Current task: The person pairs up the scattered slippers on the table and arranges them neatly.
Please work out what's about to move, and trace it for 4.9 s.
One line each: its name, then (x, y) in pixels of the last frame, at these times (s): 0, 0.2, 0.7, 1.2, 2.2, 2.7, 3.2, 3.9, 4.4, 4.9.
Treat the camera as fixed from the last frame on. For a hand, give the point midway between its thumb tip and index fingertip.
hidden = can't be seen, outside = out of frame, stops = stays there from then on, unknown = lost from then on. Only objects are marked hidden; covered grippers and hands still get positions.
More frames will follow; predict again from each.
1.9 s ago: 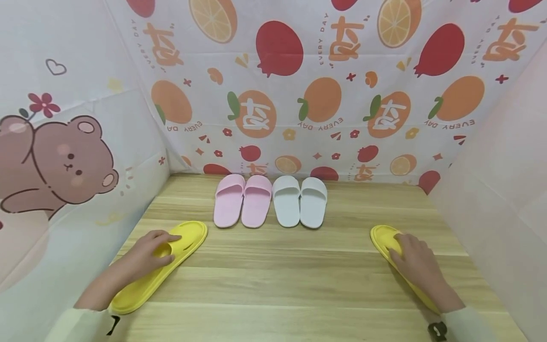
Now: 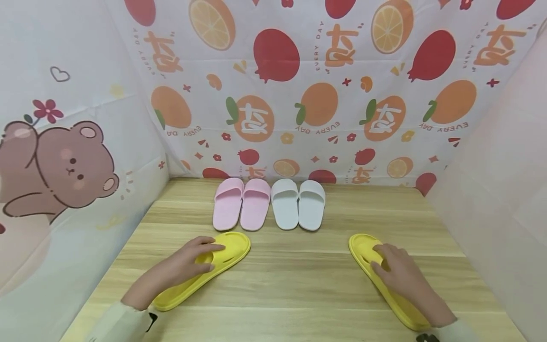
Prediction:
yellow slipper: (203, 269) (209, 268) (226, 264) (242, 264) (277, 265) (287, 265) (299, 269) (307, 270) (308, 270) (319, 269)
yellow slipper: (387, 280) (387, 281) (385, 280) (381, 282) (377, 285) (376, 285) (374, 284) (374, 284) (374, 284) (372, 280)
left hand: (205, 259) (212, 257) (225, 252) (242, 255) (279, 255) (289, 255) (302, 256) (310, 255) (311, 255) (320, 253)

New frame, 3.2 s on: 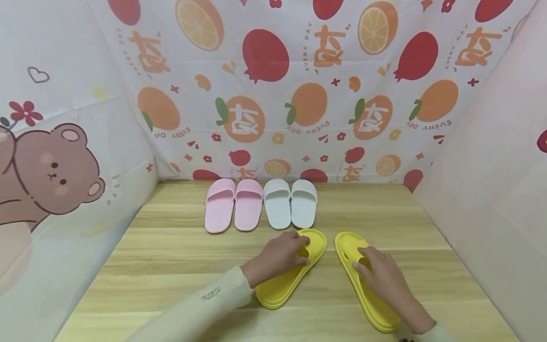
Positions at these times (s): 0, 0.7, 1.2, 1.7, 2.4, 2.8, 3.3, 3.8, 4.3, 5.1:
yellow slipper: (292, 268) (300, 269) (302, 269) (313, 268) (323, 261) (327, 256) (331, 247) (333, 237) (333, 230) (335, 221)
yellow slipper: (367, 280) (367, 280) (366, 280) (364, 276) (364, 268) (363, 262) (361, 254) (362, 243) (362, 235) (362, 224)
left hand: (295, 255) (303, 254) (305, 254) (313, 252) (322, 244) (325, 240) (327, 231) (328, 222) (327, 215) (329, 205)
right hand: (343, 258) (343, 258) (342, 257) (343, 252) (345, 245) (344, 239) (344, 231) (344, 221) (343, 214) (342, 205)

